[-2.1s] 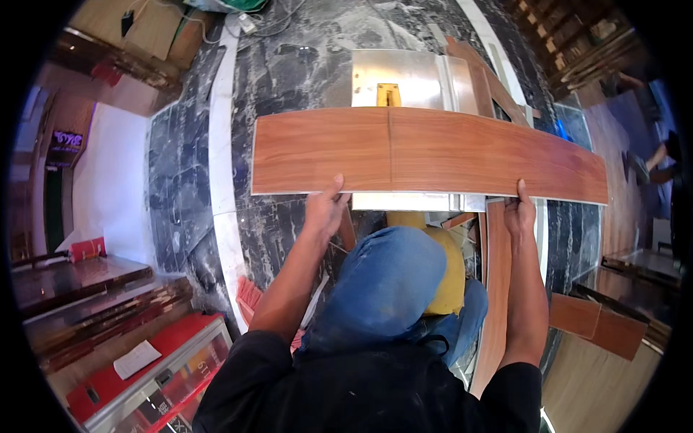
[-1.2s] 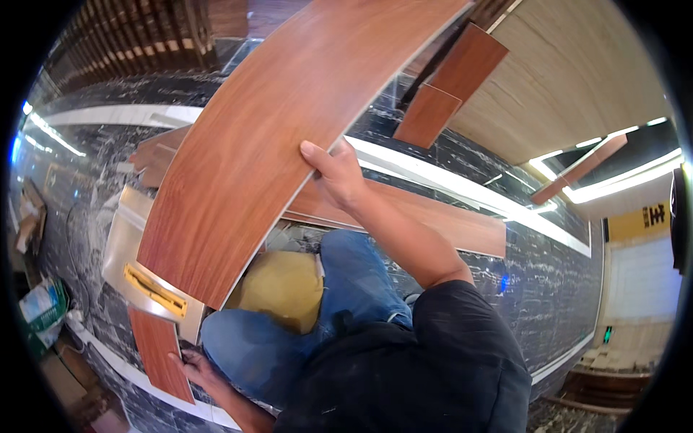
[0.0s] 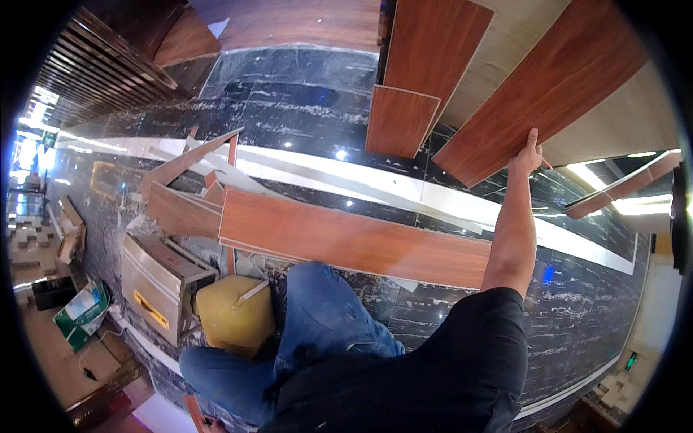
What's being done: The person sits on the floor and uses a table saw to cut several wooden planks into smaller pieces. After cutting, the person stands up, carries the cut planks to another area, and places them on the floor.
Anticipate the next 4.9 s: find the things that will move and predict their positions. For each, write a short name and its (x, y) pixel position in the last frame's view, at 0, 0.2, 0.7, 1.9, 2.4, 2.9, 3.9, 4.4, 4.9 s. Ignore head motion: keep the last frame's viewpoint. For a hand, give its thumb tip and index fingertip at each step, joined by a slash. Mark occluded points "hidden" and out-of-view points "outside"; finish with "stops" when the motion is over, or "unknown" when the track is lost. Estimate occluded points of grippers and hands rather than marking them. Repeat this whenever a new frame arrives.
long reddish wood plank: (547, 89) (523, 84) (437, 134) stops
short wood plank offcut: (195, 411) (206, 424) (236, 425) (248, 377) (236, 383) stops
long reddish wood plank: (352, 238) (352, 238) (352, 238) (295, 241) (137, 275) (114, 352) (127, 263) (128, 268) (131, 270)
red pencil: (547, 163) (536, 153) (432, 200) (388, 226) (178, 247) (180, 350) hidden hidden hidden
left hand: (194, 400)/(198, 397) (203, 413)/(206, 410) (237, 412)/(238, 410) (255, 388)/(252, 393) (205, 365)/(198, 333) (138, 342)/(137, 325) (137, 309)/(139, 307) stops
right hand: (535, 130)/(530, 131) (523, 122)/(519, 123) (406, 216)/(415, 198) (362, 240)/(380, 239) (176, 266)/(203, 253) (185, 363)/(184, 351) (145, 192)/(148, 188) (152, 200)/(155, 195) (154, 197)/(158, 193)

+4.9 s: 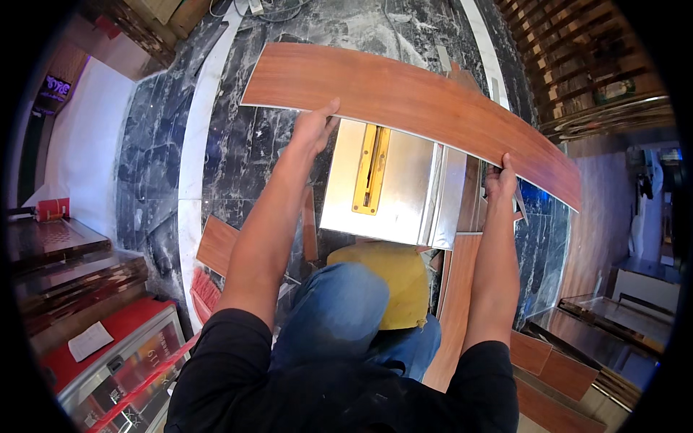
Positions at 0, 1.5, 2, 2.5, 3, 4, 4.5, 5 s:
long reddish wood plank: (422, 102) (421, 106) (421, 111) (423, 117) (422, 125) (430, 150) (428, 159) (425, 165)
left hand: (338, 102)/(332, 94) (340, 107)/(333, 99) (339, 112)/(332, 105) (336, 120)/(330, 113) (334, 130)/(328, 123) (328, 152)/(323, 144) (326, 162)/(321, 154) (325, 171)/(320, 163)
right hand: (507, 154)/(506, 154) (509, 159)/(508, 158) (508, 163)/(508, 162) (507, 168)/(506, 166) (506, 176)/(505, 175) (505, 194)/(505, 192) (502, 202)/(503, 199) (502, 210)/(502, 207)

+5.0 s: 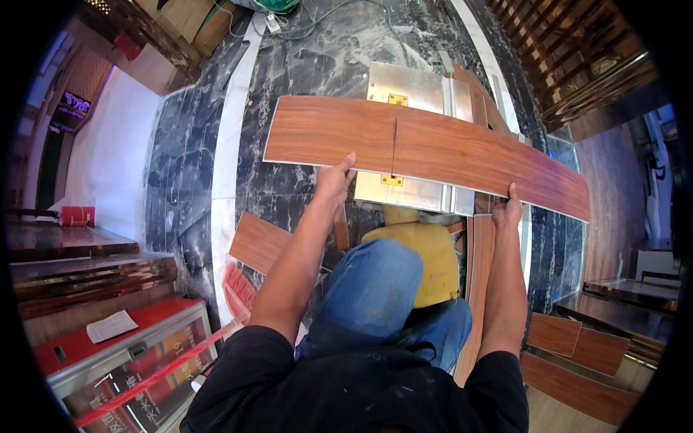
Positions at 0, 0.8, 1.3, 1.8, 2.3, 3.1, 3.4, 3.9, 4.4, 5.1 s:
long reddish wood plank: (439, 146) (459, 158) (467, 164) (495, 176) (503, 212) (594, 401) (592, 418) (588, 408) (578, 394) (578, 394)
short wood plank offcut: hidden hidden hidden (330, 152) (259, 200) (260, 238) hidden hidden hidden (267, 259)
long reddish wood plank: (478, 281) (478, 281) (478, 281) (478, 281) (478, 281) (478, 281) (478, 281) (478, 281) (478, 281) (496, 319)
red pencil: hidden hidden hidden hidden hidden hidden hidden (545, 422) (509, 373) (507, 347)
left hand: (354, 154)/(348, 150) (353, 164)/(349, 163) (351, 167)/(348, 165) (352, 176)/(348, 176) (267, 228)/(265, 221) (273, 241)/(276, 239) (285, 256)/(285, 248) (277, 279)/(273, 269) (271, 285)/(269, 275) (281, 294)/(276, 286)
right hand: (513, 184)/(513, 182) (513, 191)/(513, 189) (514, 194)/(513, 190) (517, 202)/(517, 197) (544, 235)/(540, 230) (576, 415)/(576, 414) (566, 423)/(560, 425) (560, 414)/(557, 408) (504, 363)/(510, 363) (491, 341)/(493, 344)

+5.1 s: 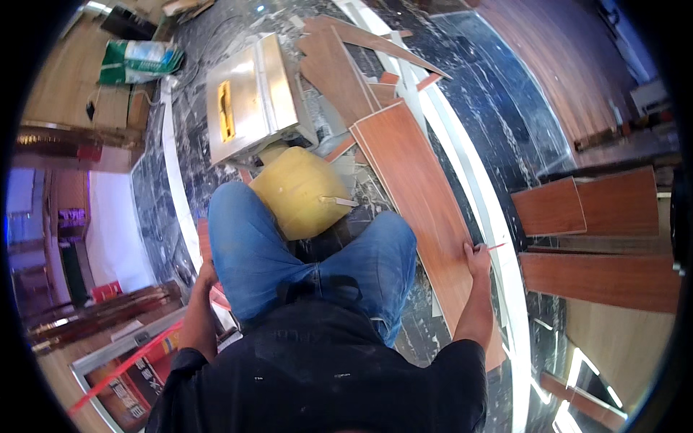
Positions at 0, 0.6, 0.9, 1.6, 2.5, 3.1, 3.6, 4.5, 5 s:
long reddish wood plank: (424, 211) (430, 207) (441, 193) (207, 130) (228, 76) (238, 77) stops
red pencil: (495, 247) (495, 269) (520, 285) (264, 59) hidden hidden hidden hidden hidden
left hand: (227, 262)/(225, 259) (213, 201)/(216, 203) (225, 183)/(230, 176) (219, 171)/(239, 155) (192, 100)/(195, 98) (213, 103)/(213, 101) stops
right hand: (468, 246)/(477, 249) (469, 261)/(474, 273) (491, 269)/(493, 282) (247, 105)/(248, 80) (298, 44)/(301, 43) (303, 55)/(307, 57) stops

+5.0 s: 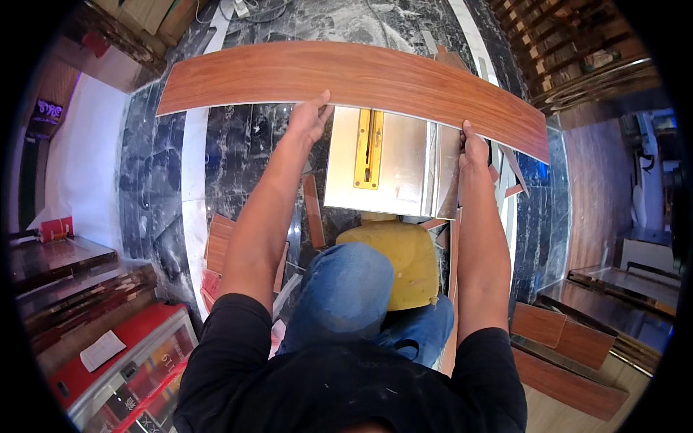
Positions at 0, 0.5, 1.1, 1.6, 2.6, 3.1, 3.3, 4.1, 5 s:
long reddish wood plank: (366, 77) (369, 83) (368, 90) (361, 98) (366, 114) (366, 122) (368, 126) (375, 138) (459, 159)
left hand: (327, 92)/(323, 86) (325, 99)/(321, 93) (324, 108)/(320, 102) (322, 117)/(319, 111) (320, 138)/(317, 130) (319, 146)/(316, 139) (319, 149)/(317, 143) (317, 163)/(315, 157) (318, 175)/(316, 167)
right hand: (466, 121)/(464, 126) (464, 126)/(463, 130) (464, 134)/(462, 137) (464, 143)/(461, 146) (463, 161)/(461, 166) (463, 169)/(460, 174) (464, 173)/(460, 178) (463, 184)/(460, 191) (464, 192)/(463, 201)

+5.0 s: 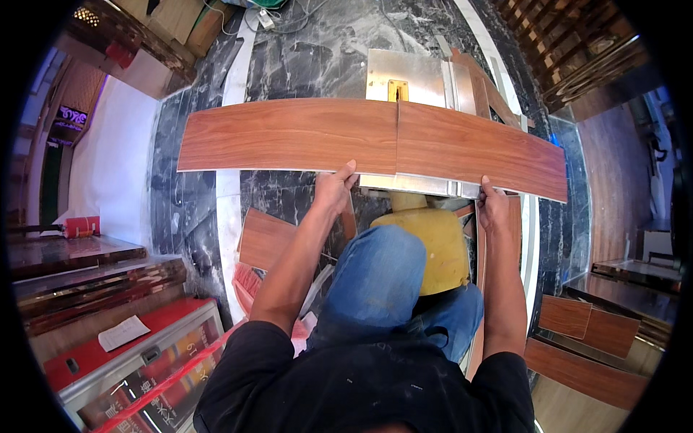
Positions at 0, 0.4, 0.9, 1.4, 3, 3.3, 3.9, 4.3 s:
long reddish wood plank: (479, 147) (480, 170) (577, 263) (583, 387) (574, 371) stops
half-length wood plank offcut: (288, 134) (282, 153) (236, 221) (213, 196) (230, 214) (242, 216) stops
long reddish wood plank: (485, 271) (485, 271) (485, 271) (485, 271) (522, 307) (574, 317) (448, 132) (325, 74)
red pencil: hidden hidden hidden (545, 415) (515, 341) (546, 362) (634, 200) hidden
left hand: (352, 163)/(350, 156) (314, 187)/(312, 177) (272, 254)/(269, 244) (264, 224)/(262, 219) (284, 274)/(285, 274) (429, 238)/(429, 229) (486, 226)/(480, 197) (315, 89)/(312, 70)
right hand: (485, 177)/(485, 186) (495, 198)/(495, 192) (561, 296)/(569, 288) (557, 397)/(558, 395) (504, 334)/(502, 341) (536, 349)/(529, 354) (587, 203)/(594, 182) (492, 242)/(485, 225)

